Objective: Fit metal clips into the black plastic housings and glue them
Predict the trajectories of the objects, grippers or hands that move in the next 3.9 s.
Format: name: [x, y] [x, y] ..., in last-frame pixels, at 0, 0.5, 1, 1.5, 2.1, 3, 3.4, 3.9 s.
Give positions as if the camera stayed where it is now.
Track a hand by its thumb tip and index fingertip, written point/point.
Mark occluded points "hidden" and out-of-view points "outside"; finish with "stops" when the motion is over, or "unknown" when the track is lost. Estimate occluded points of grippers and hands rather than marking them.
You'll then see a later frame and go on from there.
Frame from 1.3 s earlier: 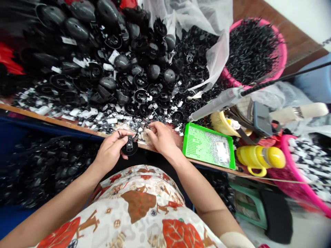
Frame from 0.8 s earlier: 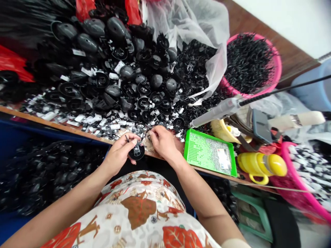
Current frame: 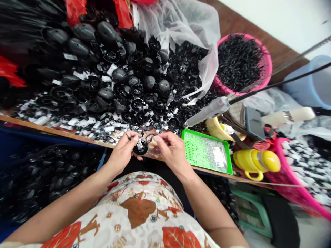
round black plastic housing: [141, 147] [137, 152] [134, 151] [139, 150] [137, 151] [144, 150] [146, 146] [143, 146]
curved black clip: [150, 137] [141, 147] hidden hidden hidden hidden hidden hidden
curved black clip: hidden hidden hidden hidden [157, 140] [162, 149] [151, 144] hidden
left hand: [142, 136]/[140, 137] [138, 139]/[139, 142] [137, 138]/[136, 141] [140, 137]/[140, 140] [140, 138]/[139, 141] [141, 146]/[145, 139] [145, 145]/[147, 140] [147, 149]/[146, 139]
right hand: [154, 138]/[154, 140] [141, 151]/[141, 153] [157, 146]/[155, 145] [177, 115]/[173, 113] [158, 141]/[159, 142] [162, 152]/[160, 145] [152, 154]/[150, 139] [149, 153]/[148, 139]

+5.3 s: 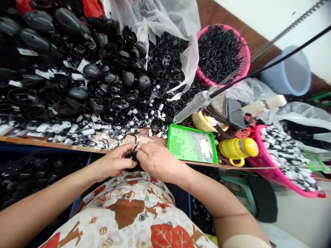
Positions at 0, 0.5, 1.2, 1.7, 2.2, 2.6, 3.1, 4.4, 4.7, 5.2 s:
round black plastic housing: [134, 157] [140, 143] [165, 147] [164, 146] [163, 147] [162, 148] [166, 151] stops
grey electric screwdriver: [194, 106] [194, 106] [206, 117] [204, 121] [217, 130] [207, 127] [204, 121] [216, 123] [216, 124] [213, 125]
left hand: [137, 163]/[139, 156] [144, 139]/[140, 133] [172, 144]/[163, 141] [170, 143]/[161, 140] [171, 143]/[162, 140] [170, 146]/[161, 142] [170, 140]/[166, 145] [171, 142]/[167, 146] stops
right hand: [141, 158]/[140, 161] [206, 116]/[202, 111] [187, 120]/[192, 113] [186, 122]/[189, 117] [185, 131]/[187, 125] [180, 132]/[178, 126] [185, 123]/[187, 121] [187, 127]/[187, 124] [187, 127]/[187, 120] [184, 129]/[185, 127]

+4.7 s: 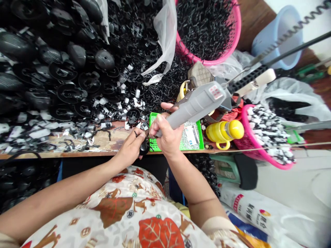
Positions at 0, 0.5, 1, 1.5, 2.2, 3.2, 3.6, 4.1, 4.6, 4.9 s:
grey electric screwdriver: [192, 108] [189, 110] [193, 102] [187, 104] [186, 108] [173, 99] [164, 89] stops
left hand: [148, 134]/[145, 139] [146, 135]/[144, 140] [145, 132]/[143, 136] [155, 143]/[145, 135] [154, 144]/[144, 136] [85, 154]/[87, 150] [115, 143]/[116, 142] [118, 137]/[123, 139] [117, 140]/[119, 140] [112, 139]/[115, 138]
right hand: [158, 115]/[161, 106] [156, 117]/[159, 115] [172, 104]/[176, 99] [164, 109]/[169, 106] [153, 114]/[157, 111] [145, 109]/[157, 99] [160, 118]/[169, 110] [152, 126]/[154, 122] [125, 141]/[122, 140] [122, 140]/[118, 138]

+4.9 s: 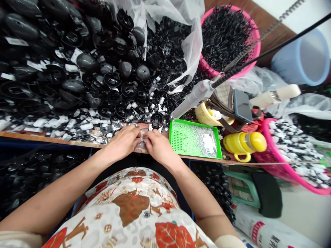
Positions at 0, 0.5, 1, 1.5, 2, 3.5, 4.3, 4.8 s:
round black plastic housing: [156, 120] [156, 120] [156, 120] [156, 120] [156, 120] [156, 120] [153, 133] [151, 143]
small black and white insert: hidden hidden hidden [133, 134] [136, 136] [134, 141] [168, 134] [153, 141]
left hand: [138, 138]/[140, 138] [149, 134]/[146, 137] [111, 134]/[109, 131] [132, 133]/[128, 135] [136, 141]/[128, 143] [138, 145]/[139, 140] [158, 115]/[166, 114] [152, 142]/[159, 136]
right hand: [147, 140]/[143, 138] [149, 138]/[149, 137] [142, 141]/[147, 142] [135, 134]/[140, 137] [139, 136]/[143, 134] [136, 145]/[136, 141] [168, 136]/[173, 131] [152, 146]/[156, 137]

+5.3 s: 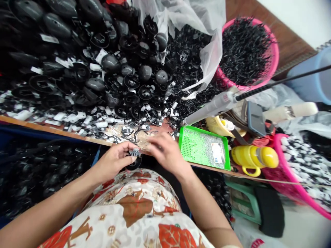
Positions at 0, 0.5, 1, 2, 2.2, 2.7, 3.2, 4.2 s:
round black plastic housing: [134, 158] [138, 148] [134, 148] [130, 153] [126, 157] [128, 158] [133, 157] [137, 154]
left hand: [139, 157]/[139, 151] [144, 147]/[140, 140] [141, 151]/[137, 142] [136, 153]/[131, 148] [135, 155]/[129, 152] [137, 155]/[131, 151] [142, 158]/[137, 152] [142, 158]/[141, 146]
right hand: [147, 146]/[146, 140] [151, 141]/[154, 146] [142, 155]/[136, 145] [145, 135]/[143, 133] [148, 140]/[146, 138] [151, 135]/[150, 133] [140, 150]/[140, 148] [142, 145]/[148, 151]

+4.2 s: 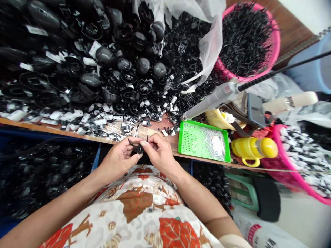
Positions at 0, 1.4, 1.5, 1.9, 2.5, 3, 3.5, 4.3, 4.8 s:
round black plastic housing: [139, 150] [130, 144] [127, 142] [125, 143] [126, 141] [137, 145] [140, 143] [138, 146] [132, 138]
curved black clip: hidden hidden hidden hidden [133, 126] [144, 130] [150, 129] [141, 141] hidden
left hand: [144, 154]/[142, 143] [131, 135]/[132, 133] [127, 133]/[128, 132] [125, 132]/[125, 132] [127, 129]/[126, 131] [134, 137]/[137, 135] [139, 132]/[138, 133] [141, 133]/[141, 136] [130, 124]/[131, 127]
right hand: [143, 141]/[149, 147] [142, 145]/[142, 145] [147, 141]/[145, 140] [145, 131]/[143, 129] [134, 124]/[132, 126] [144, 135]/[149, 137] [156, 129]/[155, 131] [143, 141]/[143, 146] [158, 134]/[155, 131]

